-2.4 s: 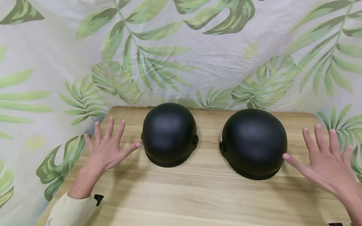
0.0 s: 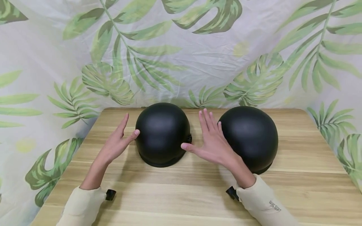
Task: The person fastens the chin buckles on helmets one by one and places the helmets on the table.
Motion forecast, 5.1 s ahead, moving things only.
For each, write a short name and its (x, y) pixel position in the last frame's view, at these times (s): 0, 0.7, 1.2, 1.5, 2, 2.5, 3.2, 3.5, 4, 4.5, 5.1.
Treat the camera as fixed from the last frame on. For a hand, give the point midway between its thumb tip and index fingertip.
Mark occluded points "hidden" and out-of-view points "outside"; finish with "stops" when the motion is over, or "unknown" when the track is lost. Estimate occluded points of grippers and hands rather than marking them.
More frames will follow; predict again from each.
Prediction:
black helmet with chin strap: (163, 134) (163, 134) (163, 134) (161, 134) (161, 134) (160, 132) (157, 130) (157, 129) (154, 128) stops
left hand: (127, 122) (131, 121) (132, 122) (133, 124) (135, 125) (133, 121) (130, 118) (130, 117) (128, 116) stops
right hand: (185, 127) (176, 129) (170, 127) (170, 126) stops

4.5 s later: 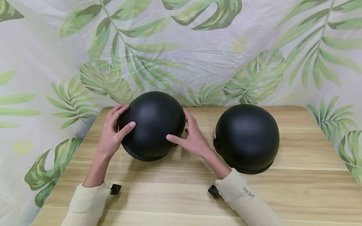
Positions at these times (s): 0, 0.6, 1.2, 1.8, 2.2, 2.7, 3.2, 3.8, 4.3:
left hand: (126, 115) (126, 114) (123, 112) (122, 110) (125, 110) (137, 115) (142, 120) (147, 124) (135, 118)

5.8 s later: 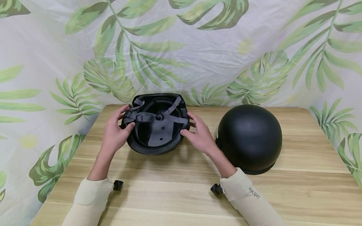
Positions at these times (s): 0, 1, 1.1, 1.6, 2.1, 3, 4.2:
left hand: (126, 115) (125, 114) (125, 114) (127, 114) (122, 114) (116, 108) (120, 110)
right hand: (178, 120) (176, 122) (176, 122) (177, 123) (175, 116) (135, 120) (140, 132)

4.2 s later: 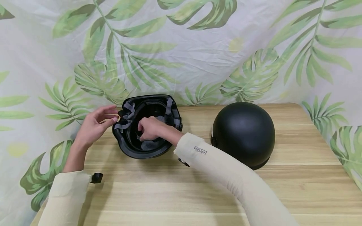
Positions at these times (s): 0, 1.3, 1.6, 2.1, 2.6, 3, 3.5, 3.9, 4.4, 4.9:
black helmet with chin strap: (148, 126) (148, 126) (148, 126) (148, 126) (147, 126) (149, 126) (152, 127) (156, 126) stops
left hand: (113, 113) (114, 112) (116, 112) (113, 108) (113, 102) (121, 106) (131, 109) (137, 110) stops
right hand: (134, 134) (132, 135) (131, 133) (135, 125) (135, 125) (139, 121) (147, 119) (154, 119) (156, 120) (154, 115)

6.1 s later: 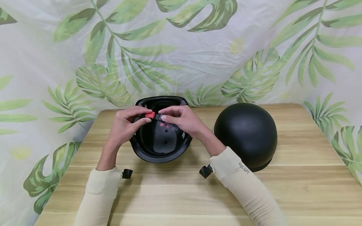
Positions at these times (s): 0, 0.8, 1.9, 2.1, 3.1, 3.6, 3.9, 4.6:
left hand: (144, 117) (144, 116) (146, 118) (145, 118) (136, 116) (133, 114) (131, 118) (130, 122)
right hand: (154, 116) (154, 114) (152, 114) (152, 115) (171, 109) (182, 113) (181, 119) (182, 119)

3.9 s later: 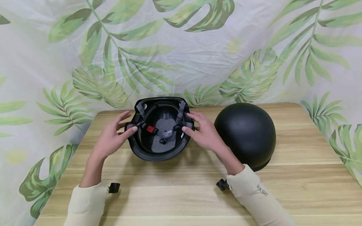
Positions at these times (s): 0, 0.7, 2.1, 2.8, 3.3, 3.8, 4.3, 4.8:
black helmet with chin strap: (159, 129) (160, 126) (157, 126) (160, 124) (156, 126) (156, 127) (152, 131) (151, 133)
right hand: (179, 120) (181, 119) (178, 125) (181, 125) (175, 135) (174, 136) (168, 144) (168, 144)

